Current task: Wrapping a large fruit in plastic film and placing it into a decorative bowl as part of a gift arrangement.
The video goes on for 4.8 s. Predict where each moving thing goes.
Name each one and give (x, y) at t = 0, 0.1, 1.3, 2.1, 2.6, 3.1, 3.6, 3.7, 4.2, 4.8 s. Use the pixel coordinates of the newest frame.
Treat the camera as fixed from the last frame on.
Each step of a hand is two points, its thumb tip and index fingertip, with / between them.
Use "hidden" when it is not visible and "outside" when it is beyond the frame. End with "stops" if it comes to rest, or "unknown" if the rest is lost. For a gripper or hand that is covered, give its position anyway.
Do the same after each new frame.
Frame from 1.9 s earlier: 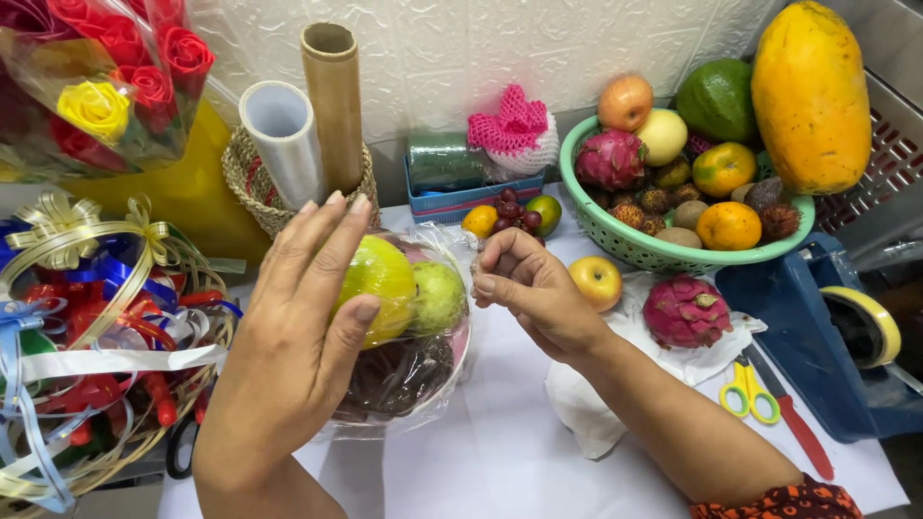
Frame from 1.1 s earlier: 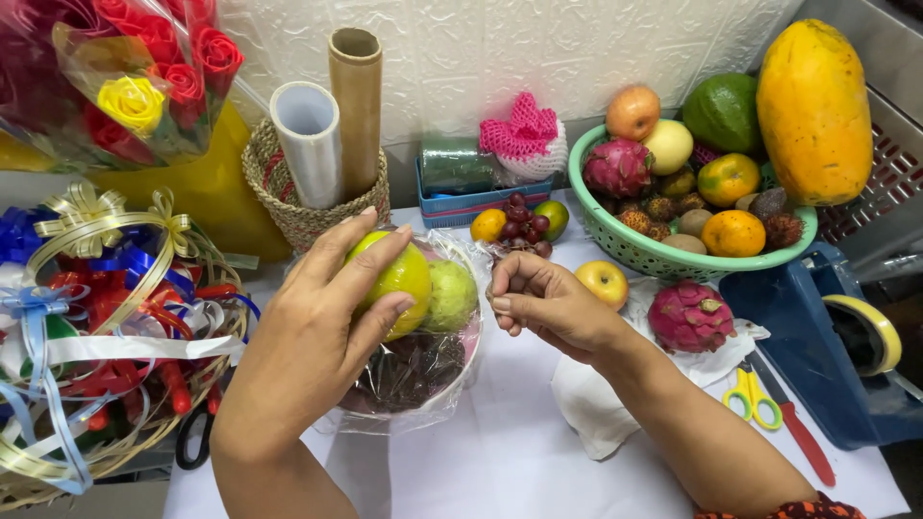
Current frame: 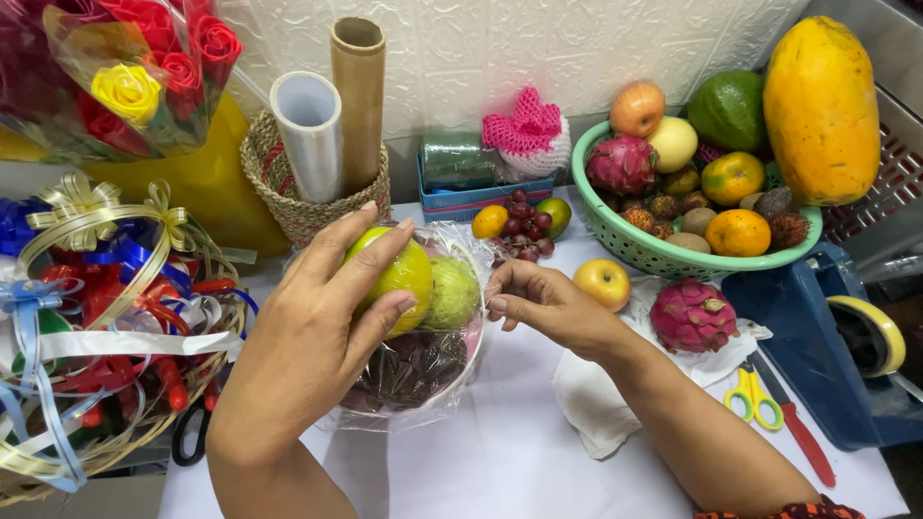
right hand: (492, 304)/(489, 299) (490, 318)/(488, 317) (487, 328)/(492, 330) (482, 328)/(484, 333) (483, 323)/(482, 330) (507, 296)/(503, 302) (506, 277)/(496, 279) (504, 290)/(500, 296) (489, 330)/(489, 333) (496, 337)/(498, 341)

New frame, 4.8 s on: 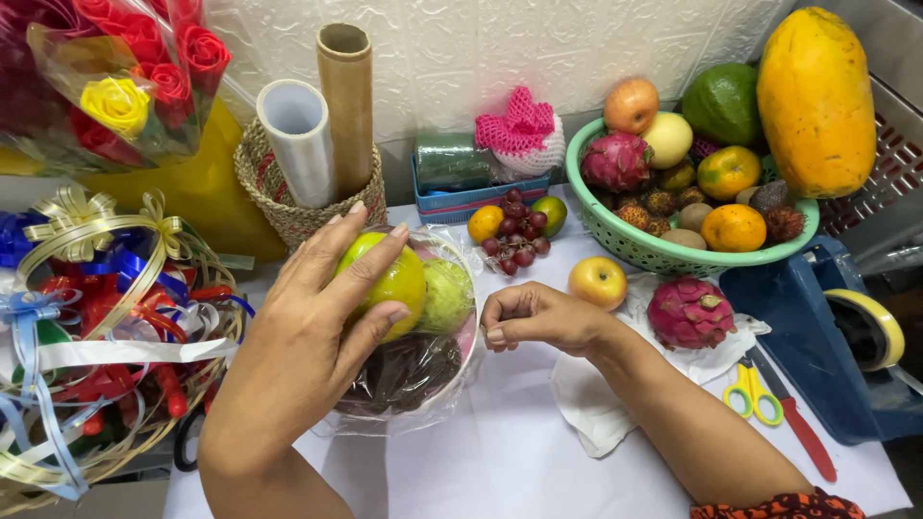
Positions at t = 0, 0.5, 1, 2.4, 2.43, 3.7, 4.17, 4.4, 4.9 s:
left hand: (398, 309)/(402, 233) (397, 307)/(401, 232) (398, 306)/(403, 231) (399, 307)/(402, 231) (399, 307)/(402, 231) (398, 307)/(403, 229) (399, 309)/(391, 216) (399, 312)/(390, 219) (409, 327)/(396, 231)
right hand: (491, 337)/(493, 341) (492, 317)/(490, 332) (518, 331)/(511, 331) (493, 324)/(499, 333) (491, 323)/(497, 332) (486, 316)/(497, 326) (488, 321)/(496, 324) (494, 323)/(502, 325) (498, 325)/(504, 326)

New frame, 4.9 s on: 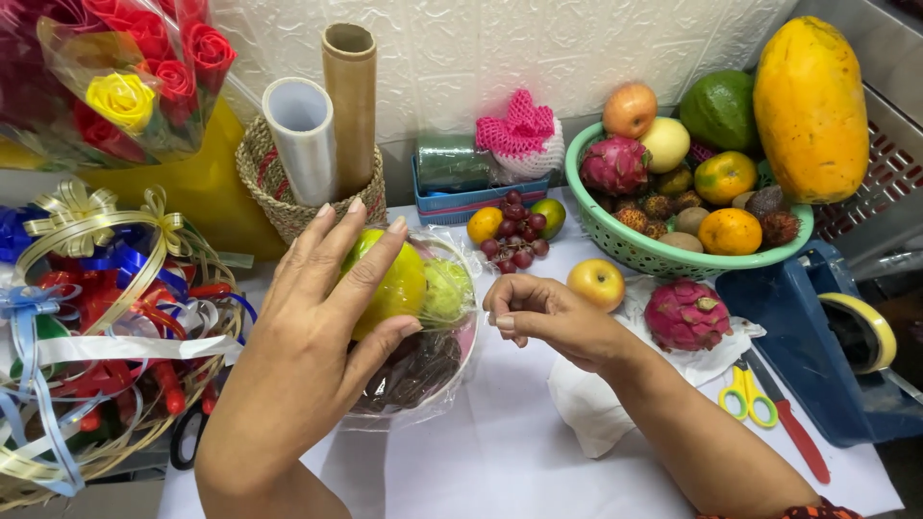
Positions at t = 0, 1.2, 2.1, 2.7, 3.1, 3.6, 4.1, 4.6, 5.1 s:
sheet of clear plastic film: (399, 327) (378, 324) (381, 324) stops
left hand: (412, 323)/(401, 228) (455, 332)/(448, 311) (478, 320)/(476, 327) (475, 320)/(476, 330) (480, 321)/(482, 334) (494, 322)/(492, 339) (505, 330)/(500, 335) (505, 339)/(505, 315) (503, 360)/(486, 327)
right hand: (498, 324)/(504, 325) (489, 326)/(508, 327) (501, 316)/(514, 318) (510, 310)/(512, 325) (506, 314)/(508, 339) (513, 310)/(514, 337) (508, 321)/(517, 340) (505, 328)/(507, 333) (493, 330)/(496, 334)

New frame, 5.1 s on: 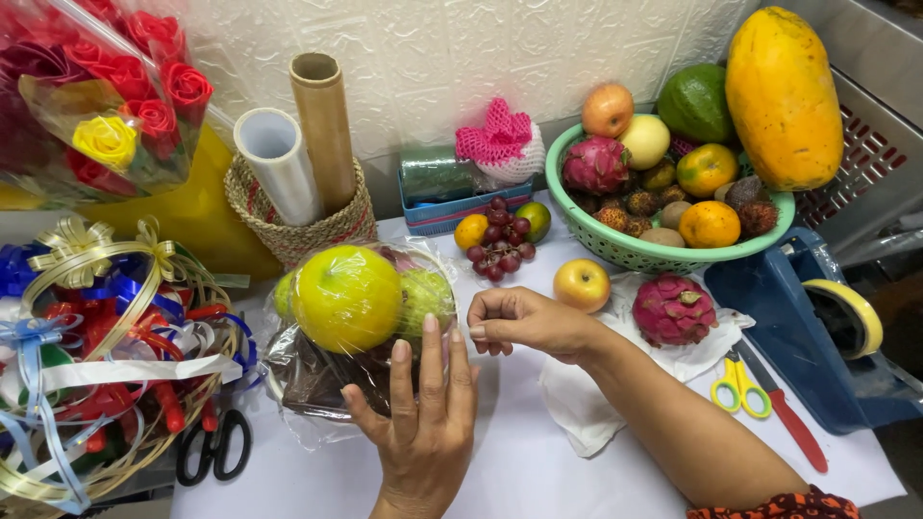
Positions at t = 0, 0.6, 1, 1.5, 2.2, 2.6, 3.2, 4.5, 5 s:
bowl of arranged fruit: (361, 333) (361, 333) (361, 333) (361, 333) (361, 333) (361, 333) (362, 333) (381, 319) (380, 316)
sheet of clear plastic film: (362, 339) (362, 340) (362, 340) (362, 340) (360, 339) (363, 340) (362, 339) (382, 326) (382, 325)
left hand: (477, 362)/(459, 331) (484, 364)/(466, 336) (480, 363)/(465, 331) (476, 362)/(463, 332) (498, 396)/(482, 374) (239, 433)/(186, 358) (202, 356)/(266, 299) (241, 306)/(320, 273) (258, 352)/(255, 319)
right hand: (472, 333)/(476, 337) (467, 333)/(472, 336) (461, 333)/(468, 340) (457, 329)/(466, 342) (456, 332)/(466, 339) (461, 322)/(465, 330) (460, 318)/(454, 319) (484, 316)/(469, 311) (542, 298)/(543, 296)

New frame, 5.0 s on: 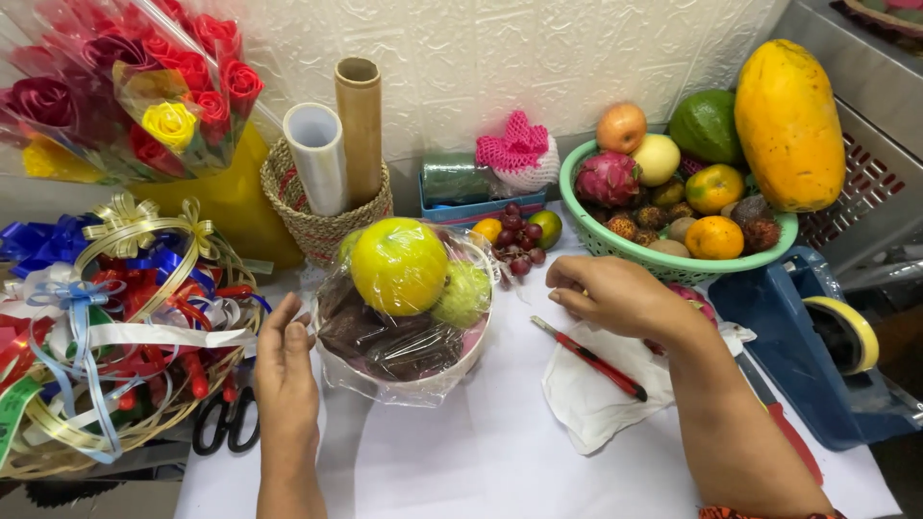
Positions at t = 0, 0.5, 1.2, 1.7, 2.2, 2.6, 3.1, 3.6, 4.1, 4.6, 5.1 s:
left hand: (290, 328)/(287, 299) (333, 385)/(362, 389) (350, 390)/(359, 385) (366, 399)/(373, 397) (403, 404)/(299, 392) (504, 353)/(471, 281) (508, 349)/(500, 329) (481, 371)/(499, 325) (480, 378)/(498, 326) (472, 375)/(488, 331) (467, 379)/(492, 334)
right hand: (557, 297)/(557, 295) (522, 368)/(530, 362) (501, 351)/(497, 356) (494, 343)/(499, 355) (486, 341)/(488, 353) (494, 342)/(495, 357) (499, 340)/(506, 353) (493, 335)/(504, 354) (497, 338)/(506, 347) (702, 391)/(693, 385) (906, 389)/(893, 399)

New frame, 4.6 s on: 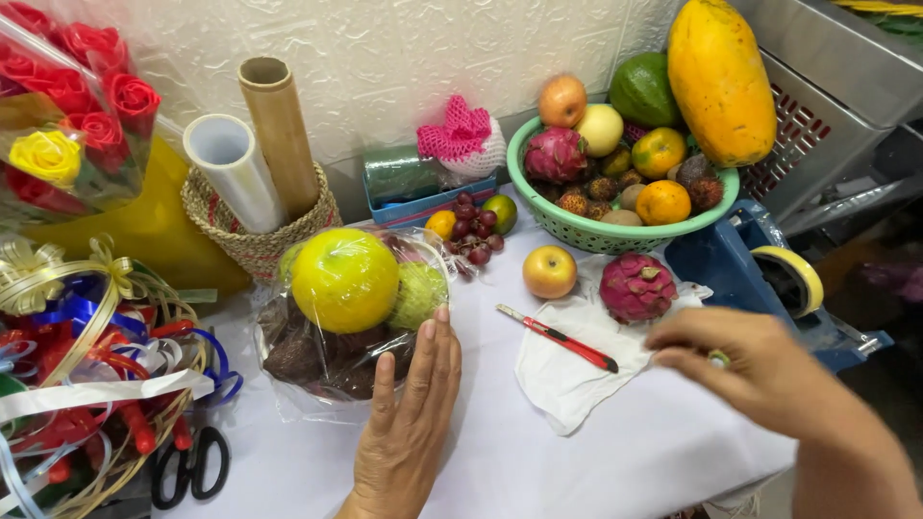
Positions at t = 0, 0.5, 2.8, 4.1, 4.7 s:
right hand: (665, 355)/(656, 350) (850, 321)/(841, 331) unknown

